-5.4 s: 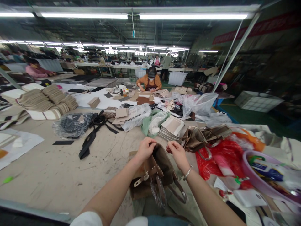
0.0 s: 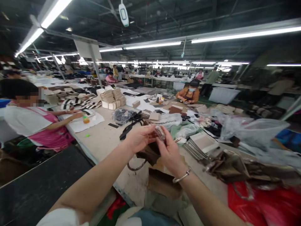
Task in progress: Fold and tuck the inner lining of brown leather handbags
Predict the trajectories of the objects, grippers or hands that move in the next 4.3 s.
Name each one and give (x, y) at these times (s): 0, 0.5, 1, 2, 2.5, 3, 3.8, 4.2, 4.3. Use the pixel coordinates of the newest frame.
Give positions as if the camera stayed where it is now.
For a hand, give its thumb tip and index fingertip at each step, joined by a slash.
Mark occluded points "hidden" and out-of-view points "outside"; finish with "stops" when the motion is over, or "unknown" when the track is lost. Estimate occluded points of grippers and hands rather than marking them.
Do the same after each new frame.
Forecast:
brown leather handbag: (150, 149) (186, 166) (197, 167) (168, 154) (162, 160) (163, 162) (165, 163) stops
left hand: (156, 125)/(158, 129) (162, 160)/(162, 160) (156, 128)/(157, 125) (161, 152)/(160, 142) (157, 152)/(161, 151) (160, 151)/(163, 148) (161, 149)/(162, 150) (161, 149)/(163, 146) (161, 149)/(163, 147)
right hand: (158, 138)/(160, 125) (241, 145)/(243, 156) (247, 171)/(245, 163) (166, 200)/(160, 181) (170, 161)/(168, 152) (168, 149)/(171, 152) (169, 147)/(172, 150) stops

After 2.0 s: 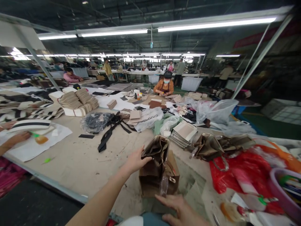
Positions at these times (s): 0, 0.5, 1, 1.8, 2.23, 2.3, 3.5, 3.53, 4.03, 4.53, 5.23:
brown leather handbag: (158, 158) (152, 169) (154, 170) (157, 170) (156, 171) (156, 172) (158, 171) (158, 171) (158, 170) (158, 170) (161, 166)
left hand: (150, 158)/(147, 146) (146, 159)/(149, 157) (148, 157)/(151, 152) (149, 155)/(151, 154) (149, 155)/(150, 150) (149, 155)/(150, 151) (151, 156)/(152, 157) (151, 157)/(153, 157) (150, 156)/(151, 157) (148, 158)/(150, 157) (156, 150)/(157, 152)
right hand: (166, 218)/(156, 195) (162, 171)/(157, 160) (157, 153)/(160, 155) (158, 150)/(161, 152) (157, 150)/(161, 152) (157, 149)/(161, 152) (158, 150)/(161, 152) (159, 150)/(161, 152) (159, 149)/(161, 151) (160, 150)/(162, 152) (166, 150)/(169, 152)

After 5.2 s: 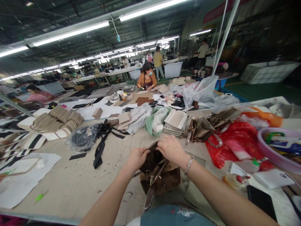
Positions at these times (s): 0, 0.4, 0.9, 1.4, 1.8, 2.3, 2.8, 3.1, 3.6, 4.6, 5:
brown leather handbag: (156, 168) (157, 168) (157, 168) (157, 167) (157, 167) (156, 165) (157, 166) (160, 166) (163, 164) (158, 166) (158, 170)
left hand: (148, 151)/(150, 153) (149, 152)/(150, 155) (153, 150)/(152, 148) (155, 147)/(153, 150) (155, 146)/(158, 142) (157, 143)/(156, 146) (161, 141)/(159, 145) (162, 140)/(158, 143) (148, 146)/(147, 153) (144, 157)/(142, 170) (154, 154)/(153, 150)
right hand: (157, 149)/(161, 150) (158, 145)/(160, 142) (157, 144)/(160, 144) (161, 144)/(162, 144) (161, 142)/(162, 143) (164, 148)/(162, 136) (170, 174)/(165, 160) (155, 201)/(150, 181) (182, 163)/(178, 158) (166, 145)/(166, 145) (166, 146)/(164, 143)

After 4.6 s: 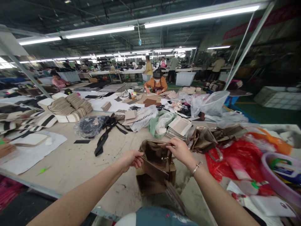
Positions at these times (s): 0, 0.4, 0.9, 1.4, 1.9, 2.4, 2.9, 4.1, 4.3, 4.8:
brown leather handbag: (157, 163) (156, 167) (157, 168) (157, 170) (157, 170) (158, 170) (158, 170) (159, 167) stops
left hand: (145, 153)/(142, 163) (156, 151)/(155, 147) (156, 150)/(156, 149) (155, 154)/(155, 153) (156, 155)/(159, 151) (158, 155)/(159, 152) (159, 156)/(159, 152) (157, 149)/(156, 151) stops
right hand: (168, 146)/(168, 147) (168, 147)/(166, 144) (168, 149)/(162, 148) (166, 152)/(162, 150) (165, 152)/(162, 152) (166, 151)/(162, 152) (165, 151)/(162, 153) (164, 151)/(162, 148) (164, 150)/(162, 149) (164, 149)/(162, 151)

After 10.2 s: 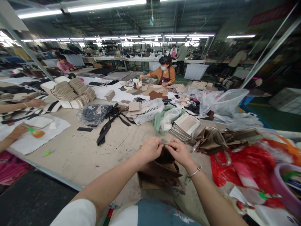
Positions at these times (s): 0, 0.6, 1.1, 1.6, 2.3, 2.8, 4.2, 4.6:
brown leather handbag: (161, 168) (159, 169) (152, 163) (153, 166) (152, 165) (151, 166) (154, 164) (155, 164)
left hand: (162, 145)/(159, 147) (160, 145)/(161, 144) (143, 147)/(151, 137) (153, 147)/(155, 144) (155, 143)/(154, 143) (155, 143)/(154, 142) (154, 146)/(158, 141) (154, 144)/(155, 144)
right hand: (167, 146)/(165, 148) (163, 147)/(163, 147) (163, 147)/(164, 151) (163, 148)/(163, 151) (163, 148)/(164, 153) (162, 149)/(164, 154) (163, 150)/(166, 154) (162, 149)/(166, 152)

